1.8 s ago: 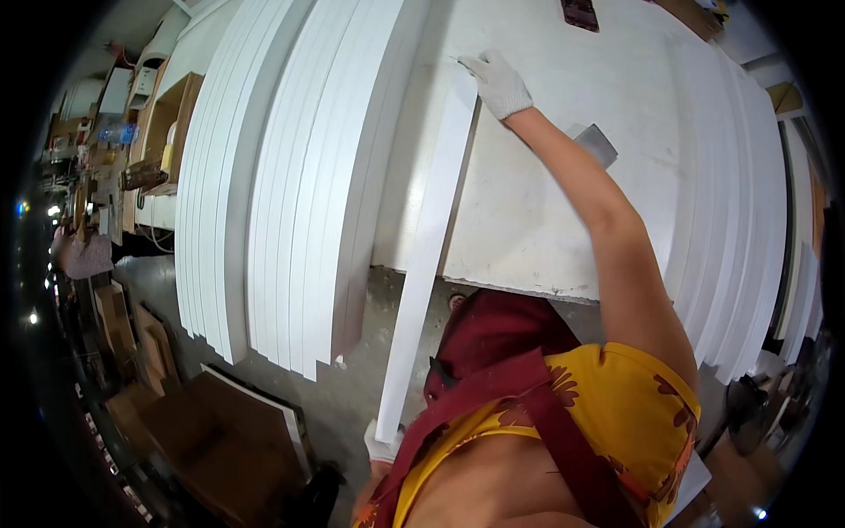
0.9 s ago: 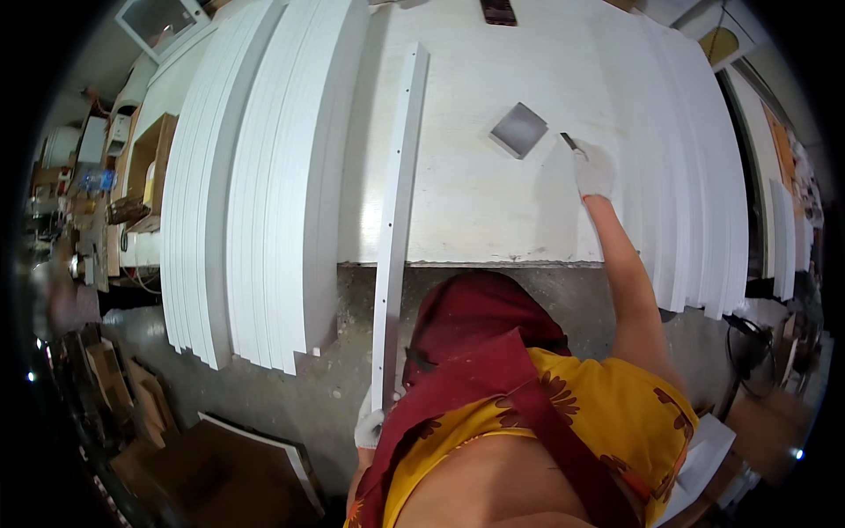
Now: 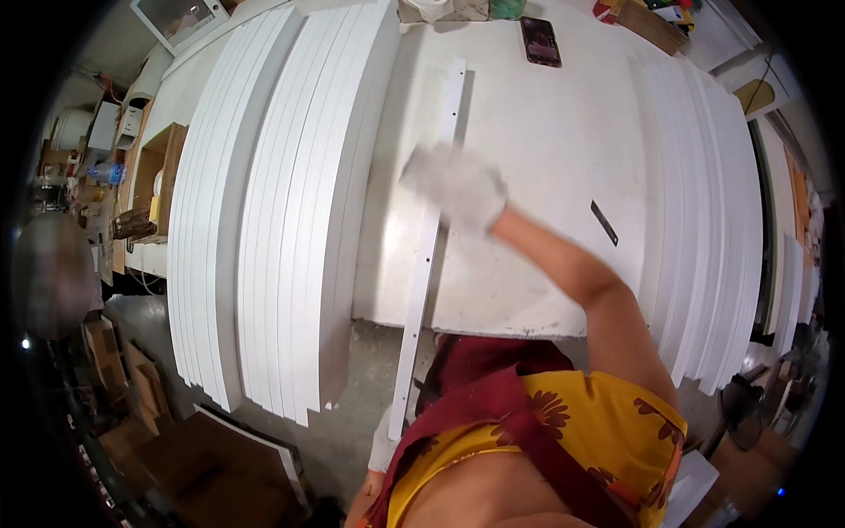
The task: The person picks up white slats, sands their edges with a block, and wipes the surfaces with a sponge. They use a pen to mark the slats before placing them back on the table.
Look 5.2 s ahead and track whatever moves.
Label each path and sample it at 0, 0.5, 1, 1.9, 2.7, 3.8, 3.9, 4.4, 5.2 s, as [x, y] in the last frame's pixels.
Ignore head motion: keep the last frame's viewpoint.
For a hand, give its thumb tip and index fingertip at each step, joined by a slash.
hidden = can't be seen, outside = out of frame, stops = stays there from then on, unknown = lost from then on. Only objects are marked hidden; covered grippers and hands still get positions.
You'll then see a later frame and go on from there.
long white slat: [428, 244] [432, 244] [442, 234] [437, 304] [424, 295] [440, 312] [441, 334] [469, 262] [468, 272]
gray sanding block: [417, 172] [422, 185] [428, 89] [395, 318] [398, 383] [404, 401] [408, 328] [464, 75] [428, 147]
left hand: [415, 427]/[406, 407] [419, 422]/[413, 409] [421, 419]/[419, 403] [418, 360]/[430, 359] [397, 369]/[413, 351] [430, 407]/[425, 400] [435, 427]/[429, 428] [402, 451]/[415, 435] [405, 447]/[411, 440]
right hand: [437, 189]/[422, 174] [439, 190]/[413, 174] [434, 110]/[423, 92] [417, 327]/[401, 321] [421, 380]/[403, 365] [422, 406]/[402, 403] [432, 335]/[409, 331] [466, 79]/[468, 63] [441, 168]/[429, 153]

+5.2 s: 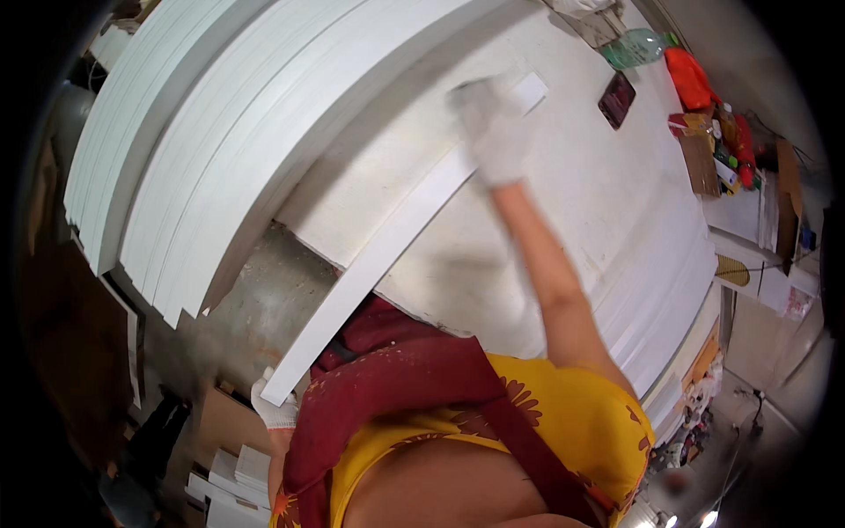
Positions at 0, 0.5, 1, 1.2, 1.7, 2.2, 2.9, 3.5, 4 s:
long white slat: [400, 230] [396, 210] [395, 201] [403, 186] [405, 190] [393, 197] [379, 192] [380, 195] [395, 187]
gray sanding block: [470, 100] [561, 73] [435, 119] [384, 209] [549, 43] [521, 41] [502, 56] [417, 124] [525, 22]
left hand: [260, 377]/[268, 371] [246, 374]/[255, 366] [272, 355]/[282, 371] [268, 357]/[280, 372] [292, 365]/[299, 346] [277, 354]/[286, 352] [287, 340]/[289, 343] [307, 340]/[307, 347] [280, 355]/[292, 366]
right hand: [461, 126]/[460, 104] [550, 86]/[556, 68] [435, 156]/[429, 127] [408, 212]/[386, 183] [541, 53]/[546, 38] [513, 56]/[513, 38] [490, 77]/[488, 53] [442, 129]/[434, 98] [524, 32]/[527, 17]

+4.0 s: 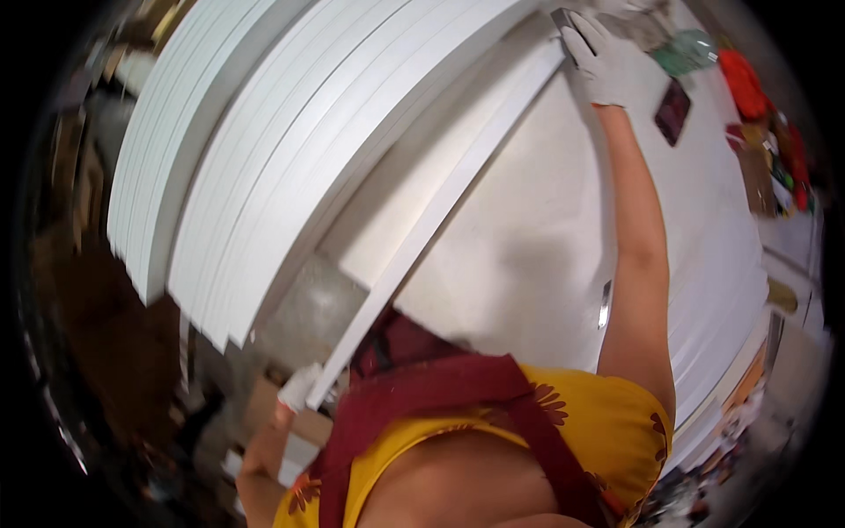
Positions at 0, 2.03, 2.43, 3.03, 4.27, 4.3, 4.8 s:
long white slat: [442, 205] [376, 310] [383, 295] [347, 363] [324, 374] [330, 362] [294, 393]
gray sanding block: [565, 26] [370, 310] [333, 347] [299, 413] [317, 418] [321, 413] [292, 431]
left hand: [325, 367]/[337, 377] [337, 326]/[368, 332] [347, 331]/[372, 340] [338, 385]/[348, 375] [296, 376]/[312, 374] [299, 366]/[321, 365] [300, 413]/[305, 390]
right hand: [565, 38]/[567, 20] [380, 327]/[368, 302] [348, 362]/[332, 350] [332, 429]/[303, 428] [350, 428]/[320, 437] [353, 424]/[323, 431] [329, 445]/[297, 448]

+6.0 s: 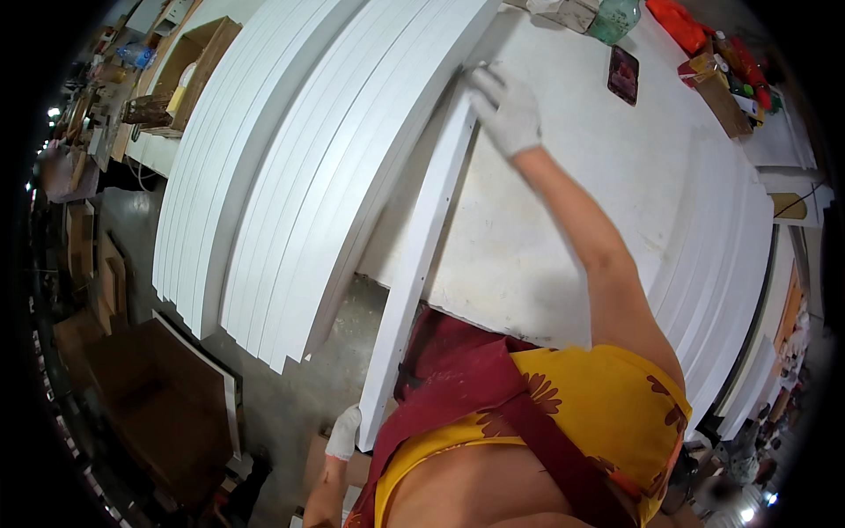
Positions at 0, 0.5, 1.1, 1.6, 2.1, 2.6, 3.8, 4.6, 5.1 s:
long white slat: [416, 251] [424, 254] [447, 247] [407, 300] [377, 355] [363, 373] [419, 314] [424, 262] [415, 229]
gray sanding block: [477, 79] [467, 104] [404, 298] [353, 366] [362, 329] [330, 372] [388, 299] [513, 111] [480, 115]
left hand: [361, 414]/[372, 409] [386, 437]/[386, 436] [390, 429]/[388, 423] [348, 414]/[375, 406] [355, 403]/[375, 393] [334, 392]/[371, 389] [368, 442]/[386, 435] [353, 428]/[355, 430] [354, 401]/[351, 409]
right hand: [472, 101]/[474, 79] [467, 136]/[457, 114] [432, 294]/[417, 279] [381, 389]/[361, 381] [380, 350]/[358, 331] [345, 387]/[327, 368] [404, 319]/[387, 303] [503, 135]/[498, 112] [473, 142]/[462, 119]

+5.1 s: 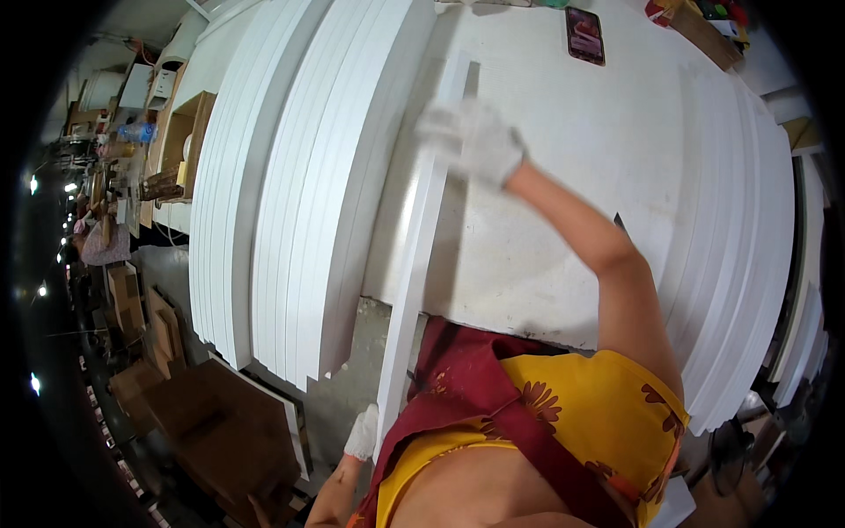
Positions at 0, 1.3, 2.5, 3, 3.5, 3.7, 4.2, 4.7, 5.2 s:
long white slat: [417, 244] [368, 342] [366, 331] [388, 309] [409, 302] [398, 313] [400, 299] [383, 339] [361, 367]
gray sanding block: [436, 128] [323, 462] [314, 436] [405, 187] [439, 117] [384, 287] [445, 98] [420, 146] [317, 487]
left hand: [381, 411]/[381, 418] [348, 363]/[369, 363] [326, 356]/[346, 346] [342, 440]/[361, 415] [358, 437]/[373, 427] [350, 431]/[367, 421] [346, 429]/[367, 428] [351, 412]/[371, 406] [342, 367]/[360, 376]
right hand: [436, 156]/[421, 136] [356, 476]/[339, 479] [343, 455]/[318, 454] [406, 207]/[399, 187] [439, 132]/[436, 116] [393, 313]/[385, 298] [436, 114]/[436, 95] [422, 160]/[419, 134] [348, 494]/[330, 496]

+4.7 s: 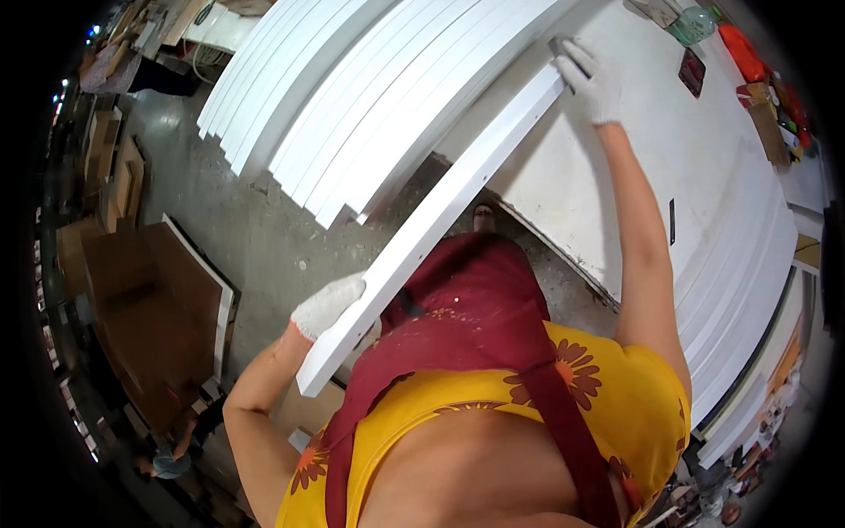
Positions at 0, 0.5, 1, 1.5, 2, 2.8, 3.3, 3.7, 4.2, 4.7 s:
long white slat: [442, 205] [428, 215] [400, 225] [402, 200] [399, 196] [425, 188] [465, 194] [478, 178] [453, 188] [454, 188]
gray sanding block: [562, 55] [294, 375] [385, 203] [341, 229] [329, 240] [310, 333] [551, 76] [597, 36] [416, 267] [579, 35]
left hand: [366, 281]/[385, 285] [400, 209]/[417, 228] [390, 208]/[415, 222] [379, 203]/[406, 199] [373, 191]/[401, 174] [348, 272]/[367, 272] [353, 326]/[381, 286] [354, 329]/[385, 296] [361, 309]/[380, 299] [355, 321]/[366, 319]
right hand: [561, 65]/[564, 48] [336, 395]/[312, 392] [416, 246]/[388, 221] [370, 271]/[348, 264] [362, 273]/[331, 259] [343, 357]/[313, 349] [543, 92]/[541, 71] [586, 38]/[586, 29] [441, 271]/[431, 259] [573, 40]/[577, 32]

